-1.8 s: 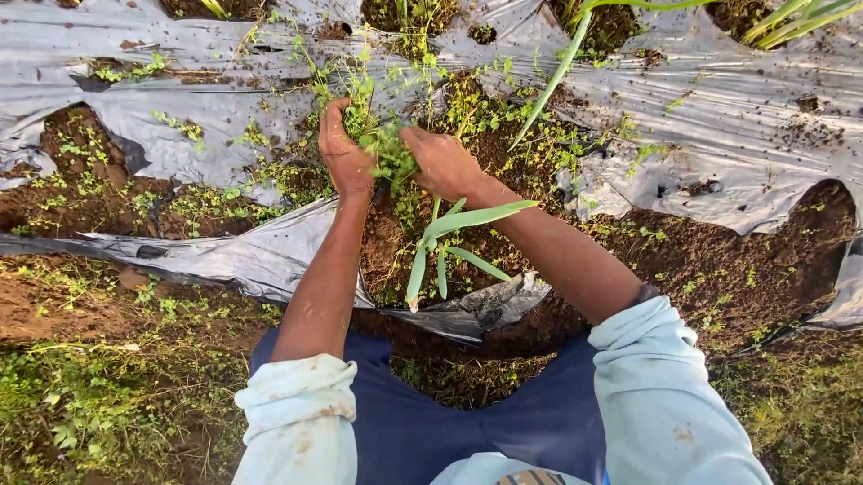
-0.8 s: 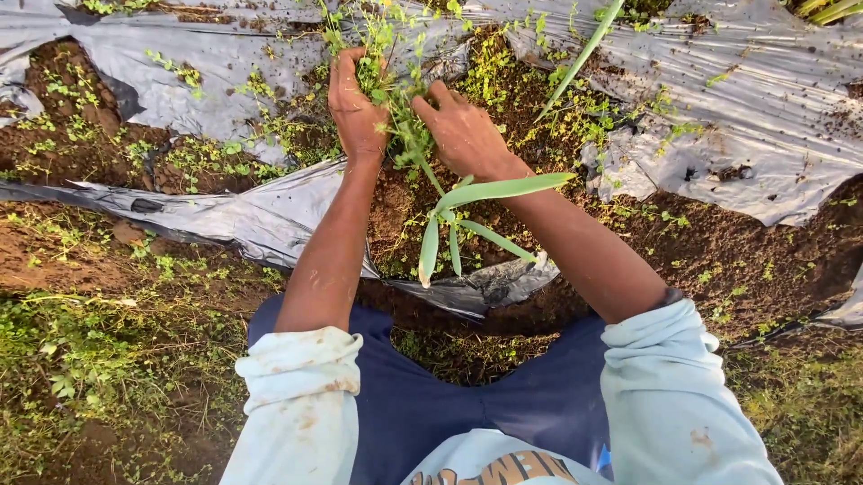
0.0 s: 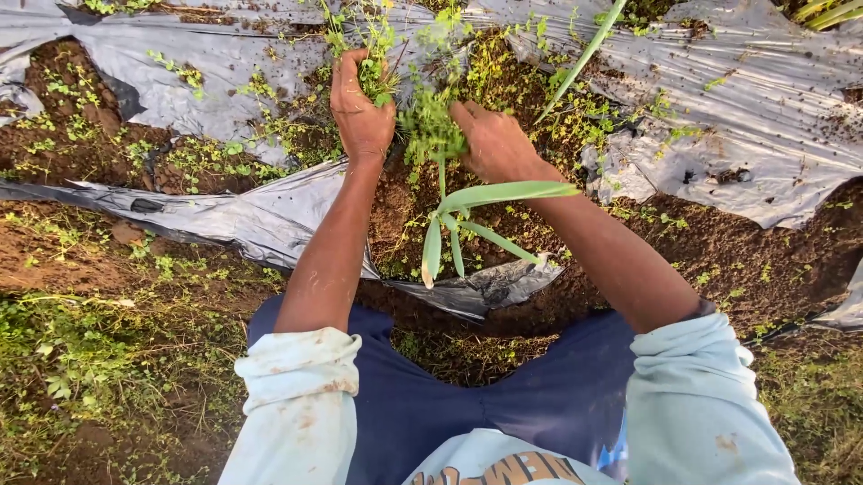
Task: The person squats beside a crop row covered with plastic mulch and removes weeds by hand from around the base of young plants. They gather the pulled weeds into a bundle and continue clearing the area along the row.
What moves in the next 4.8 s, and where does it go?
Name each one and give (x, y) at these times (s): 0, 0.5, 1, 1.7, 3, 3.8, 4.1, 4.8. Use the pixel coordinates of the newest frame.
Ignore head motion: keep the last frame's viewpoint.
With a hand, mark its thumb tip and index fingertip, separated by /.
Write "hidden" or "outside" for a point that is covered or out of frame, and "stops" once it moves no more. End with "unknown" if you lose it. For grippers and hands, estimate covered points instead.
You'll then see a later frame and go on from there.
bunch of green weeds: (376, 73) (379, 76) (379, 72) (380, 70) (443, 116) (337, 82) (253, 102) (304, 73)
bunch of green weeds: (433, 121) (435, 0) (502, 3) (493, 52) (500, 76) (436, 93) (433, 95) (428, 91)
left hand: (380, 97)/(363, 56) (377, 101)/(368, 56) (381, 101)/(368, 57) (376, 99)/(369, 55) (406, 131)/(441, 108) (306, 100)/(321, 77) (260, 121)/(253, 93) (306, 106)/(302, 60)
right hand: (468, 128)/(455, 103) (433, 6)/outside (507, 1)/outside (497, 86)/(507, 45) (508, 108)/(521, 71) (457, 119)/(447, 79) stops

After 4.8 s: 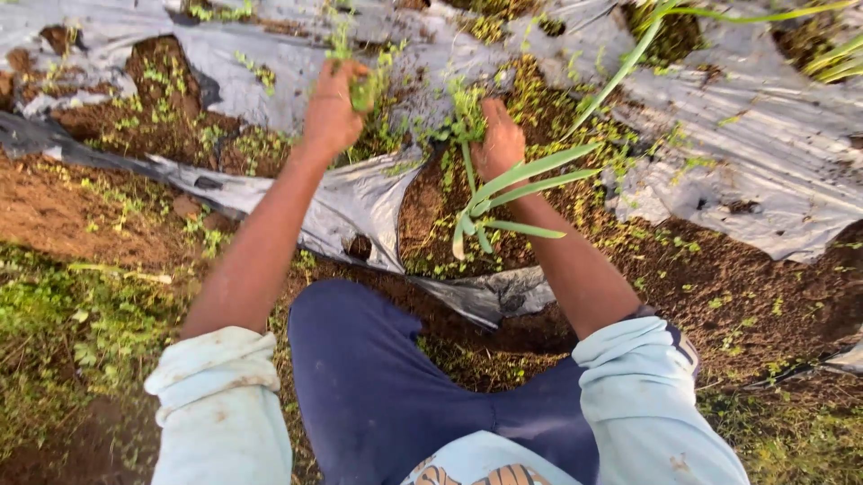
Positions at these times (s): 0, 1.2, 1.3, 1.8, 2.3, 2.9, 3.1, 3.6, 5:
bunch of green weeds: (364, 86) (306, 139) (302, 134) (420, 146) (447, 132) (429, 110) (428, 103) (426, 104) (435, 100)
bunch of green weeds: (467, 113) (460, 123) (460, 123) (457, 124) (491, 109) (502, 56) (535, 60) outside (521, 64)
left hand: (361, 115)/(364, 76) (300, 161)/(300, 126) (309, 152)/(301, 126) (422, 160)/(424, 129) (463, 134)/(455, 123) (433, 119)/(427, 95) (433, 120)/(426, 91) (442, 131)/(429, 90) (441, 110)/(434, 95)
right hand: (487, 138)/(482, 108) (462, 143)/(474, 114) (452, 143)/(469, 113) (476, 146)/(479, 121) (493, 135)/(510, 120) (518, 81)/(525, 47) (536, 82)/(547, 49) (484, 8)/outside (537, 95)/(546, 59)

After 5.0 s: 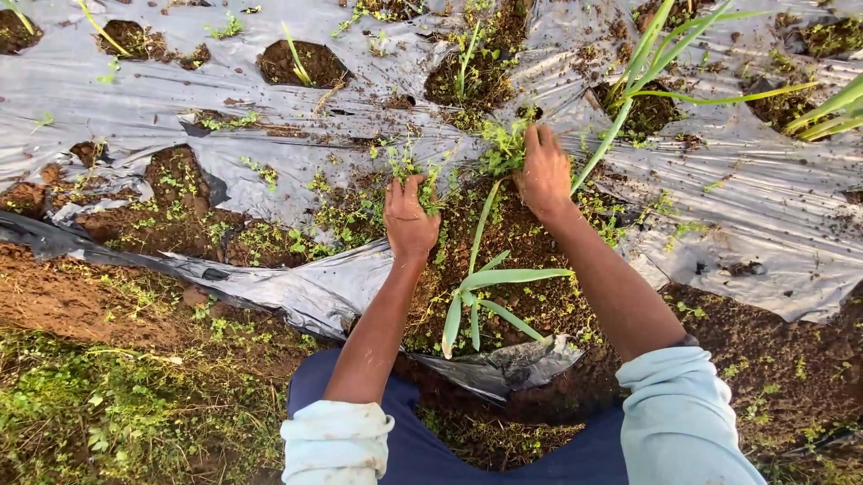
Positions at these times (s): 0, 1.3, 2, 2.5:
bunch of green weeds: (504, 145) (591, 210) (568, 184) (552, 187)
right hand: (523, 172)/(528, 141) (597, 243)/(613, 204) (588, 212)/(593, 183) (562, 220)/(567, 184)

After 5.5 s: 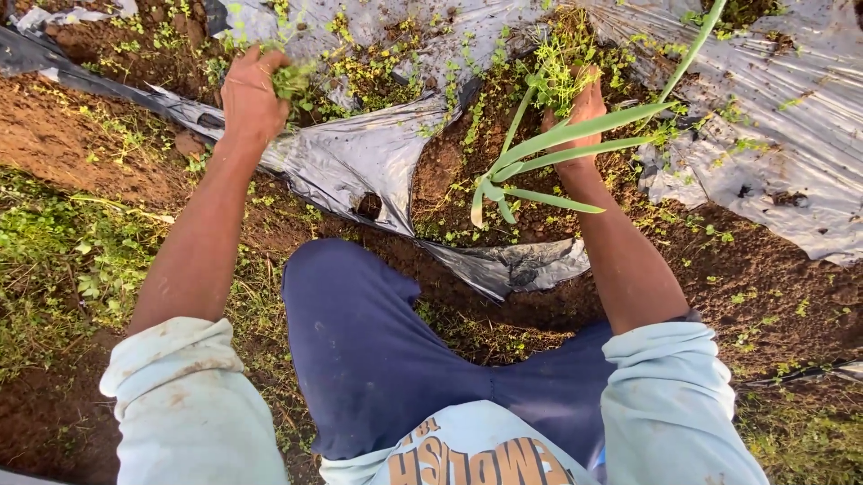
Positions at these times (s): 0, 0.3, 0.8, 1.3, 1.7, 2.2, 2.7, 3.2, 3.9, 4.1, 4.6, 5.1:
bunch of green weeds: (290, 81) (373, 54) (497, 77) (477, 119) (458, 48) (503, 53) (529, 66) (524, 68) stops
bunch of green weeds: (561, 67) (567, 71) (557, 73) (556, 73) (556, 72) (585, 65) (559, 48) (554, 49) (557, 54) stops
left hand: (287, 92)/(291, 63) (369, 74)/(385, 48) (459, 72)/(491, 58) (472, 111)/(481, 101) (461, 67)/(467, 40) (486, 69)/(508, 41) (506, 85)/(529, 50) (516, 88)/(527, 49) (522, 92)/(527, 54) stops
right hand: (552, 109)/(586, 69) (551, 104)/(595, 79) (569, 100)/(586, 64) (588, 87)/(560, 65) (574, 88)/(574, 63) (560, 96)/(611, 74) (535, 85)/(560, 82) (530, 91)/(556, 76) (533, 87)/(576, 68) (536, 95)/(580, 68) (526, 95)/(571, 71) (525, 92)/(573, 68)

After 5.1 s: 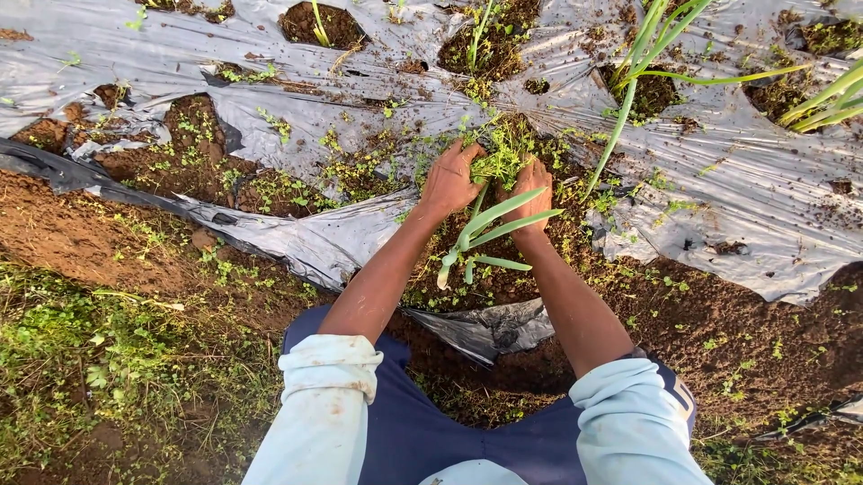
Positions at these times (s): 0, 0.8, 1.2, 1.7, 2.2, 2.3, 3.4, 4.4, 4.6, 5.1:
bunch of green weeds: (483, 166) (472, 168) (435, 137) (390, 86) hidden hidden hidden hidden hidden hidden
bunch of green weeds: (508, 152) (548, 172) (567, 168) (709, 172) hidden hidden hidden hidden hidden hidden
left hand: (481, 182)/(484, 155) (474, 184)/(473, 160) (449, 148)/(438, 128) (433, 94)/(364, 110) unknown
right hand: (490, 179)/(527, 158) (517, 192)/(559, 184) (575, 183)/(552, 176) (627, 205)/(660, 185) unknown

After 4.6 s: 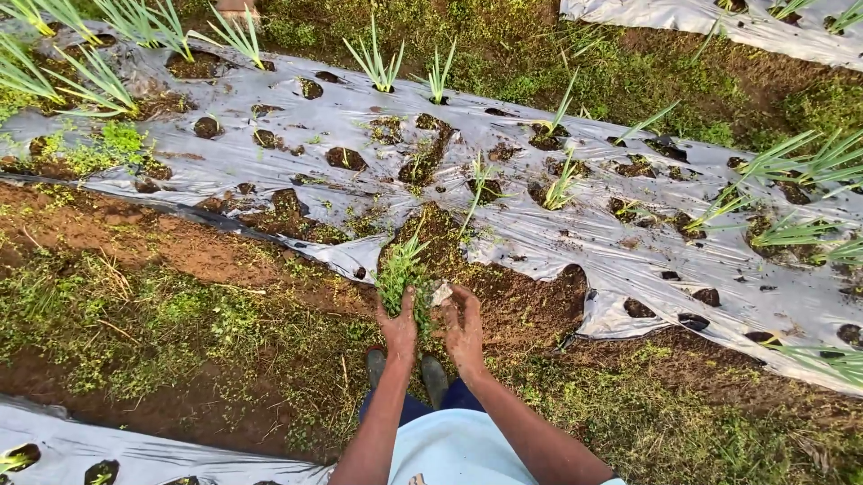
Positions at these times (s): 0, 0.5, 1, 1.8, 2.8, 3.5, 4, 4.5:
bunch of green weeds: (401, 286) (441, 302) (406, 304) (383, 300) (421, 290) (382, 289) (363, 293) (361, 295)
left hand: (412, 287)/(377, 296) (444, 301)/(413, 305) (400, 306)/(378, 318) (384, 305)/(367, 320) (392, 290)/(389, 292) (389, 299)/(364, 286) (370, 305)/(347, 292) (360, 310)/(343, 293)
right hand: (453, 306)/(447, 287) (465, 299)/(471, 280) (435, 293)/(443, 285) (400, 303)/(399, 289) (456, 295)/(442, 303) (412, 303)/(409, 292) (383, 309)/(388, 298) (386, 326)/(402, 302)

